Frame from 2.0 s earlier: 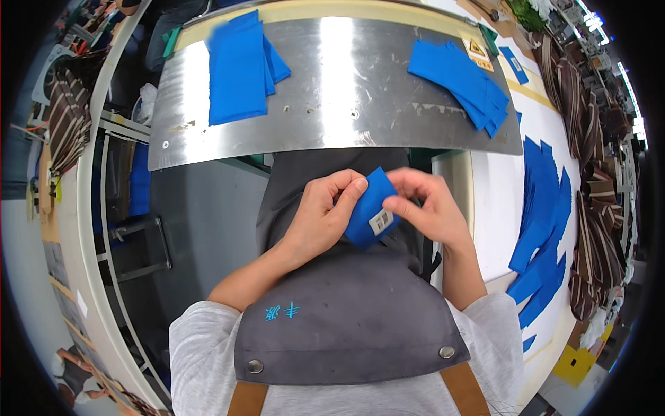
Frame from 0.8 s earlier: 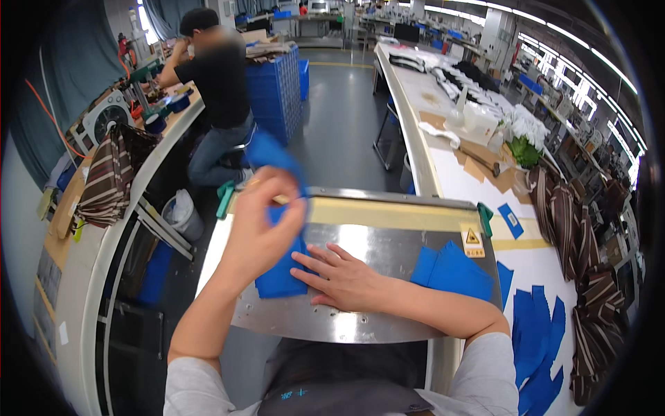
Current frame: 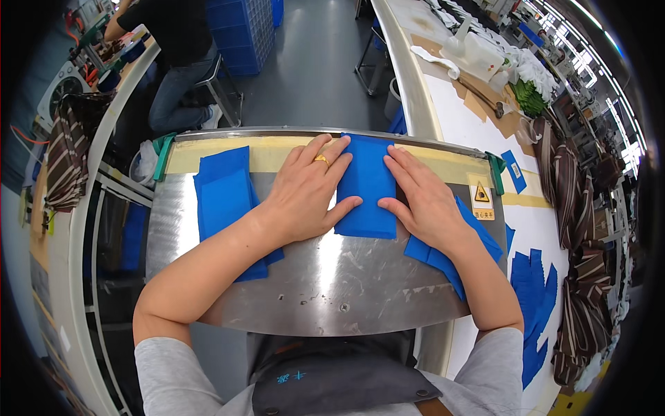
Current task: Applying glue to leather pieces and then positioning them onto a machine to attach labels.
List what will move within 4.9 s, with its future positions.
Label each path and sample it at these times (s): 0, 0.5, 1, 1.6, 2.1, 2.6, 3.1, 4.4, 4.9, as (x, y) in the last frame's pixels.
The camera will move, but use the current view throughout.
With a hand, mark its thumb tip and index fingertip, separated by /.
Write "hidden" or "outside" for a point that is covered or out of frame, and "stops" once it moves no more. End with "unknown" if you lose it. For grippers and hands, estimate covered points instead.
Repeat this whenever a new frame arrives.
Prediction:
blue leather piece: (367, 187) (368, 187) (368, 189) (372, 192) (378, 186) (376, 184) (377, 185) (373, 166) (369, 162)
left hand: (352, 200)/(347, 155) (357, 203)/(344, 152) (353, 201)/(362, 165) (358, 199)/(366, 165) (366, 209)/(355, 156) (359, 205)/(349, 154) unknown
right hand: (380, 203)/(392, 159) (380, 201)/(392, 155) (380, 199)/(392, 162) (389, 195)/(386, 165) (399, 187)/(399, 160) (393, 187)/(397, 157) (394, 190)/(396, 158) (408, 184)/(409, 164) (398, 186)/(406, 153)

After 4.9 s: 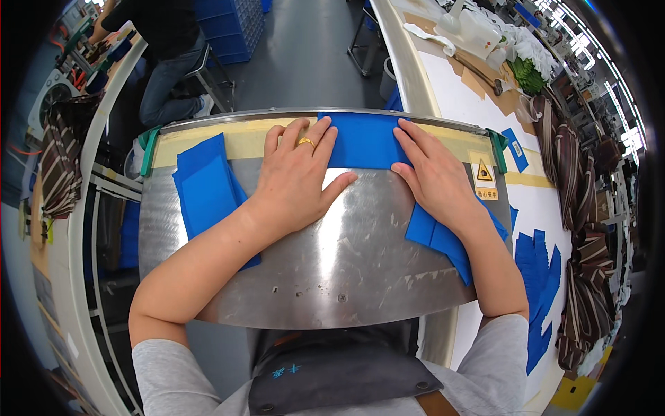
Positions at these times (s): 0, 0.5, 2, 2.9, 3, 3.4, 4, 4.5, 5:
blue leather piece: (363, 141) (364, 145) (434, 242) stops
blue leather piece: (207, 189) (207, 189) (73, 197) (359, 167) (352, 167) (360, 167) (359, 171) (338, 176) (363, 167)
left hand: (344, 178)/(329, 130) (350, 180)/(328, 132) (65, 164)/(67, 119) (332, 168)/(333, 134) (339, 174)/(332, 134) (345, 188)/(339, 138) (345, 189)/(339, 137) (342, 218)/(352, 223) (342, 181)/(339, 138)
right hand: (395, 166)/(402, 131) (394, 167)/(399, 144) (275, 292)/(252, 245) (373, 186)/(385, 141) (374, 187)/(384, 139) (380, 174)/(393, 131) (379, 172)/(384, 136) (377, 182)/(367, 158) (378, 177)/(384, 138)

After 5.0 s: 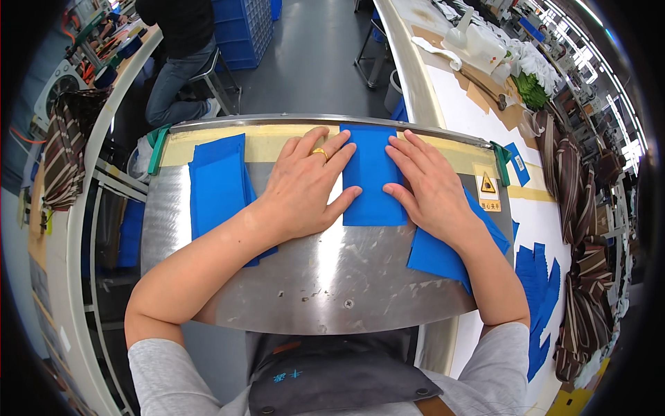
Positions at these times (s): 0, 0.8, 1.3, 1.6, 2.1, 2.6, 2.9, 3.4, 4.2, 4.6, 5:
blue leather piece: (372, 176) (370, 179) (369, 153) (366, 150) (367, 151) (366, 149) (366, 152) (373, 153) (430, 251) stops
blue leather piece: (220, 187) (220, 187) (220, 187) (220, 187) (220, 187) (220, 187) (220, 187) (220, 187) (177, 160) (365, 181) (368, 175)
left hand: (349, 190)/(348, 147) (339, 183)/(345, 145) (350, 182)/(340, 151) (339, 175)/(333, 139) (342, 180)/(328, 137) (342, 182)/(322, 135) (345, 185)/(324, 138) (305, 149)/(276, 128) (178, 97)/(189, 84) (350, 185)/(342, 156) (344, 179)/(346, 145)
right hand: (385, 187)/(392, 149) (381, 189)/(392, 148) (405, 177)/(412, 164) (397, 180)/(404, 149) (399, 180)/(407, 146) (398, 178)/(409, 143) (397, 182)/(409, 147) (418, 171)/(420, 165) (262, 272)/(233, 228) (377, 212)/(375, 185) (386, 190)/(395, 147)

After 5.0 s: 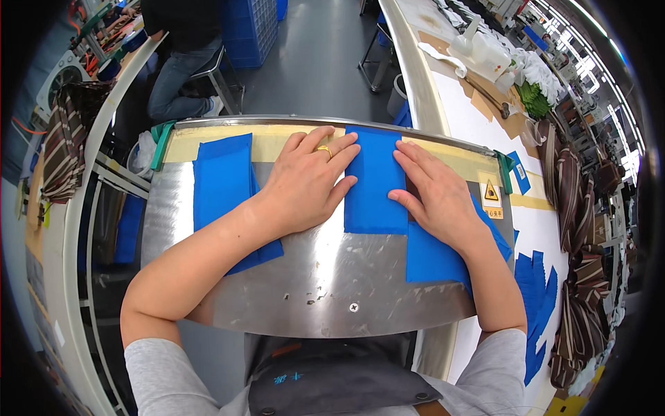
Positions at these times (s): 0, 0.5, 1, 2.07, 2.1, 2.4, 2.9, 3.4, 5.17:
blue leather piece: (375, 180) (374, 182) (363, 194) (370, 179) (370, 180) (371, 182) (374, 158) (368, 155) (478, 251)
left hand: (350, 183)/(353, 150) (351, 185)/(350, 148) (354, 202)/(364, 174) (348, 185)/(346, 147) (349, 185)/(346, 147) (333, 185)/(343, 152) (346, 183)/(342, 146) (347, 193)/(333, 141) unknown
right hand: (392, 195)/(402, 153) (387, 195)/(399, 151) (390, 200)/(399, 178) (385, 196)/(393, 156) (385, 196)/(393, 156) (382, 193)/(392, 156) (407, 180)/(413, 154) (399, 187)/(400, 156) (215, 243)/(205, 219)

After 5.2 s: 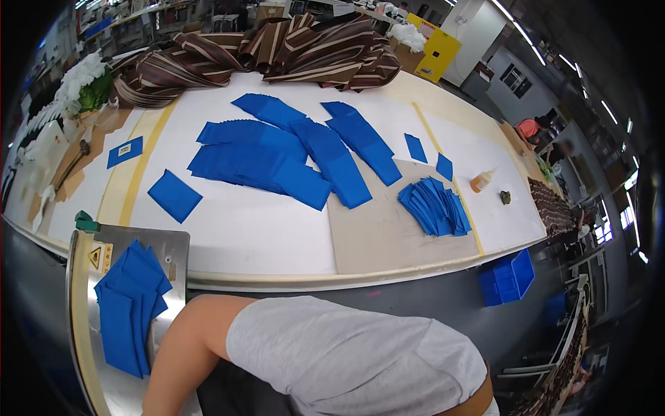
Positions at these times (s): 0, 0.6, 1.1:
right hand: outside (145, 415)/(134, 406) (112, 358)/(88, 344)

